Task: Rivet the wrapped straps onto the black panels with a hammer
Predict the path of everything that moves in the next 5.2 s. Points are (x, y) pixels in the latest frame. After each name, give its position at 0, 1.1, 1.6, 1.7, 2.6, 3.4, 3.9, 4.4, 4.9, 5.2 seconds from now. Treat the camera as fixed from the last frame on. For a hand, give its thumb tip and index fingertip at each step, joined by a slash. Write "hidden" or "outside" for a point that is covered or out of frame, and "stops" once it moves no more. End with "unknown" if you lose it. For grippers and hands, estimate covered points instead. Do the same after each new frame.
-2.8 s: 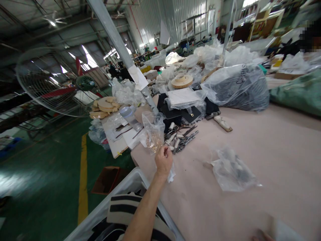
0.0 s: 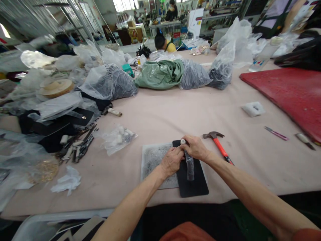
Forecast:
white-wrapped rivet punch: (183, 143) (183, 167) (171, 177) (170, 177) (171, 180) (177, 181) (175, 184) (172, 185) stops
small thin metal tool: hidden (156, 160) (164, 175) (164, 176) (167, 180) (172, 180) (170, 183) (167, 185) hidden hidden
left hand: (184, 158)/(184, 158) (163, 159)/(163, 156) (168, 177)/(171, 169) (168, 178)/(171, 170) (170, 182)/(175, 178) (174, 183)/(180, 179) (167, 182)/(177, 183) (164, 182)/(174, 183) (166, 185)/(174, 181) (166, 183)/(173, 180)
right hand: (182, 144)/(183, 144) (185, 170)/(182, 162) (173, 181)/(170, 171) (173, 181)/(170, 172) (174, 184)/(171, 174) (178, 184)/(175, 175) (177, 187)/(173, 178) (175, 189)/(172, 180) stops

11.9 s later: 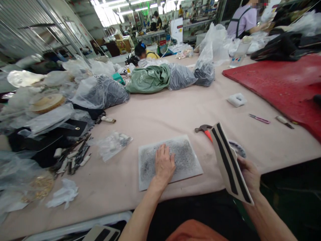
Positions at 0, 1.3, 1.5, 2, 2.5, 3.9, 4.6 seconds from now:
black panel with plastic-wrapped strap: (231, 163) (186, 149) (187, 159) (184, 163) (184, 158) (183, 163) (184, 165)
white-wrapped rivet punch: hidden (195, 170) (179, 163) (155, 157) (164, 139) (169, 138) (178, 140)
left hand: (172, 153)/(170, 146) (188, 175)/(194, 161) (177, 167)/(180, 162) (159, 154)/(158, 154) (168, 137)/(165, 136) (172, 137)/(171, 137) (180, 141)/(180, 140)
right hand: (235, 156)/(234, 154) (192, 174)/(185, 156) (198, 165)/(190, 149) (188, 146)/(188, 147) (183, 157)/(188, 145) (176, 162)/(179, 151) (201, 151)/(203, 145)

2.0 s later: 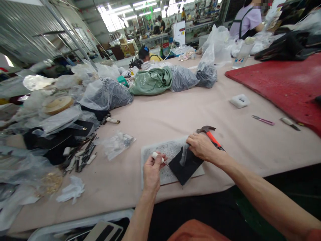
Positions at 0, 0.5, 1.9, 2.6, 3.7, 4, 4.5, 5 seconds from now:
claw hammer with orange and black handle: (214, 141) (214, 141) (214, 141) (214, 141) (204, 132) (204, 139) (205, 139) (214, 144)
white-wrapped rivet punch: (157, 157) (165, 139) (170, 138) (179, 140) stops
left hand: (161, 154)/(159, 153) (170, 138)/(167, 137) (173, 137)/(172, 138) (182, 142)/(182, 140) (179, 141)/(180, 140) (180, 141)/(180, 140) (180, 142)/(180, 141) (180, 141)/(180, 136)
right hand: (189, 146)/(189, 148) (184, 157)/(189, 145) (177, 162)/(180, 151) (202, 152)/(204, 146) (205, 137)/(211, 142) (205, 142)/(212, 146) (205, 142)/(211, 147) (210, 146)/(212, 142)

